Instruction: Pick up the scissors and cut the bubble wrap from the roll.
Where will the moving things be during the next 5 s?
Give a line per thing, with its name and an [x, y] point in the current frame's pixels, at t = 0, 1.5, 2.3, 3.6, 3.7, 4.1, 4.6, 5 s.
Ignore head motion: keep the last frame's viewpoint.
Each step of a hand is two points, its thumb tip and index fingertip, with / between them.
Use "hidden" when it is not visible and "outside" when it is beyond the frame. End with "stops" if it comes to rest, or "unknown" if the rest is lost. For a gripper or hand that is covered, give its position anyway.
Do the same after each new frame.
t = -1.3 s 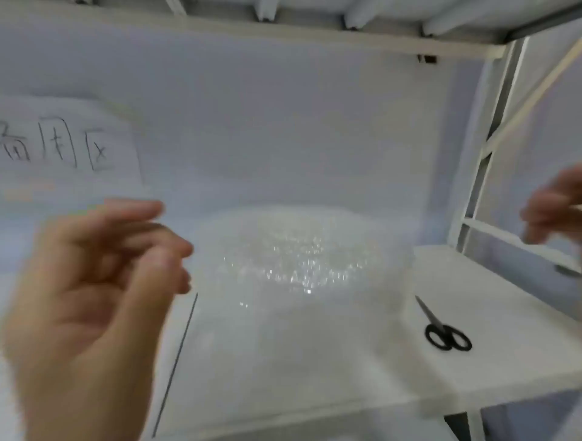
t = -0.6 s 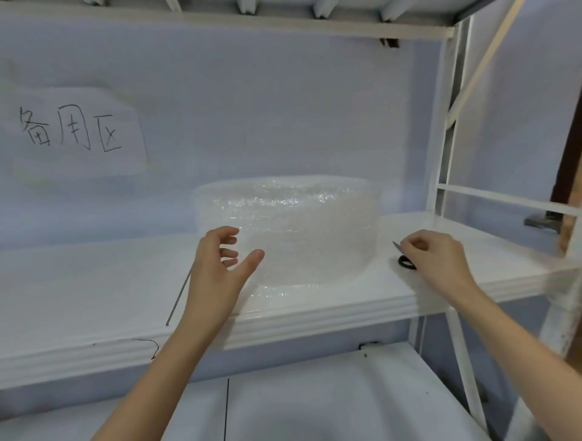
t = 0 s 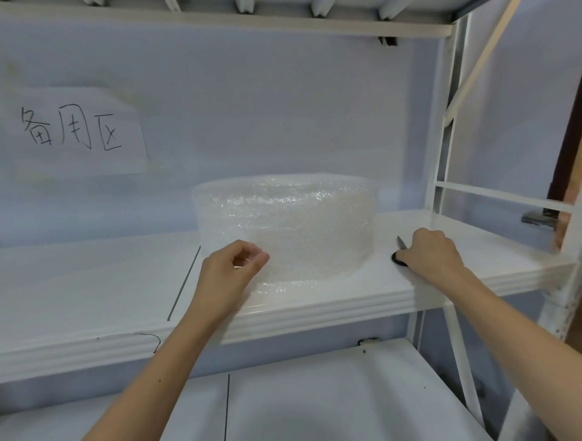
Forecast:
black-handled scissors: [400, 253] [323, 290] [320, 340] [298, 337] [298, 333] [301, 333] [298, 334] [303, 325]
left hand: [264, 254]/[264, 257] [266, 261]/[270, 266] [274, 286]/[275, 289] [265, 281]/[261, 289] stops
right hand: [400, 255]/[418, 258] [316, 303]/[314, 321] [325, 361]/[318, 386] [307, 349]/[293, 383] [308, 346]/[296, 378] [306, 349]/[305, 375] [305, 353]/[306, 373] [322, 338]/[308, 375]

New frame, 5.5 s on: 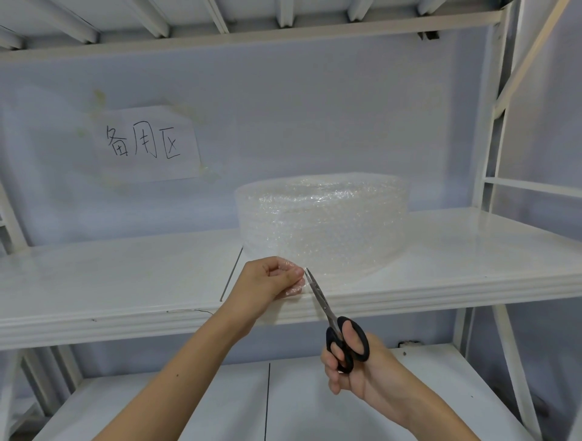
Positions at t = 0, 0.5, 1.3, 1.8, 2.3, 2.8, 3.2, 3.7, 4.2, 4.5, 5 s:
black-handled scissors: [334, 323] [331, 318] [336, 316] [334, 312] [332, 308] [332, 311] [328, 306] [329, 309] [330, 305] [330, 307] [335, 305]
right hand: [339, 330]/[339, 360] [338, 325]/[333, 361] [340, 320]/[344, 351] [338, 315]/[341, 345] [336, 308]/[338, 347] [335, 311]/[336, 354] [330, 305]/[334, 348] [328, 311]/[338, 345] [338, 308]/[337, 341] [334, 316]/[339, 343] [347, 311]/[341, 353]

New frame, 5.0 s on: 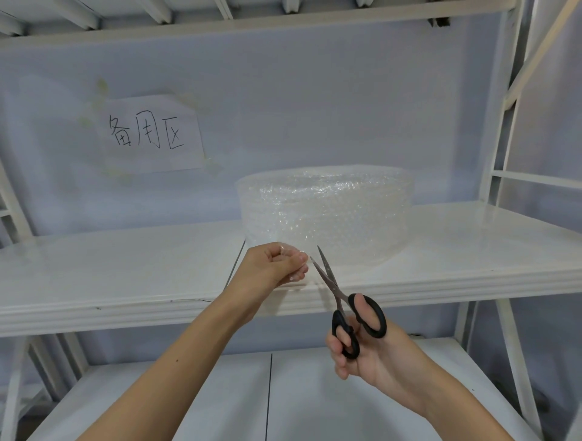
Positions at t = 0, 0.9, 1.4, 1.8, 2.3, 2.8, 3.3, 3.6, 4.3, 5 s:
black-handled scissors: [340, 296] [336, 303] [333, 293] [335, 298] [333, 294] [334, 292] [337, 292] [333, 284] [330, 295] [331, 280]
right hand: [353, 302]/[346, 344] [337, 299]/[346, 339] [337, 293]/[344, 339] [337, 296]/[345, 335] [333, 290]/[343, 331] [333, 287]/[346, 325] [345, 287]/[345, 326] [346, 284]/[345, 327] [319, 315]/[321, 330] [338, 281]/[346, 318]

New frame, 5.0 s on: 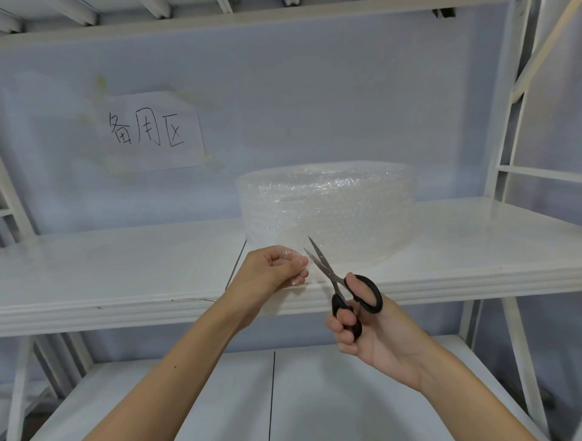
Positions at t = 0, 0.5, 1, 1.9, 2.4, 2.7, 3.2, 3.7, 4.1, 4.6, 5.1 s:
black-handled scissors: [335, 279] [335, 286] [336, 280] [331, 278] [329, 281] [328, 283] [329, 272] [330, 281] [326, 288] [322, 288] [320, 271]
right hand: [342, 280]/[350, 318] [331, 293]/[350, 315] [335, 281]/[348, 314] [338, 279]/[344, 322] [332, 280]/[341, 314] [324, 284]/[340, 314] [335, 272]/[340, 310] [328, 279]/[341, 316] [338, 295]/[340, 338] [332, 293]/[335, 337] [325, 267]/[331, 317]

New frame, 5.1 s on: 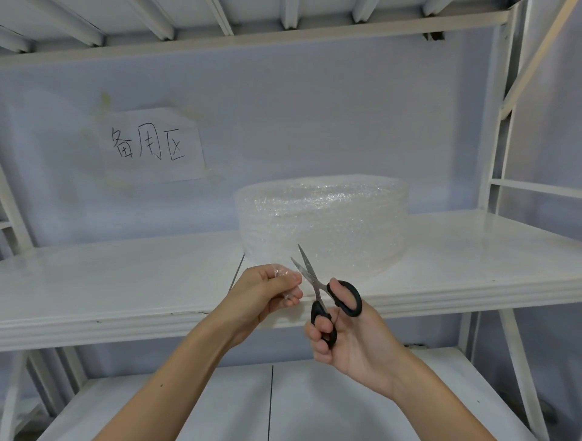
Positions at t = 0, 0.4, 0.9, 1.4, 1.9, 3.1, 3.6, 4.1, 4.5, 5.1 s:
black-handled scissors: [317, 285] [320, 291] [316, 283] [315, 296] [313, 304] [316, 286] [314, 292] [313, 287] [319, 288] [315, 284]
left hand: [300, 277]/[299, 285] [301, 277]/[302, 281] [302, 275]/[302, 280] [298, 269]/[296, 281] [285, 259]/[288, 273] [292, 260]/[296, 280] [291, 260]/[291, 282] [292, 260]/[294, 280] [295, 256]/[297, 275] [289, 259]/[295, 276]
right hand: [323, 281]/[329, 330] [320, 290]/[331, 324] [321, 283]/[326, 325] [314, 299]/[327, 333] [311, 304]/[322, 343] [316, 289]/[328, 319] [312, 295]/[326, 328] [310, 290]/[327, 322] [320, 287]/[328, 324] [320, 287]/[325, 330]

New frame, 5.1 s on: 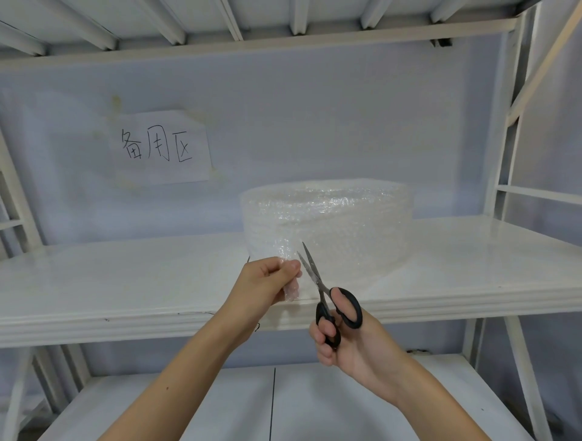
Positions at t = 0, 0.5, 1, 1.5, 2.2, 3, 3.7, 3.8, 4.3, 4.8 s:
right hand: [326, 290]/[331, 333] [329, 281]/[335, 322] [322, 300]/[332, 337] [320, 298]/[334, 334] [321, 287]/[334, 328] [321, 280]/[332, 323] [323, 281]/[334, 318] [322, 286]/[336, 318] [318, 295]/[337, 318] [317, 294]/[338, 318]

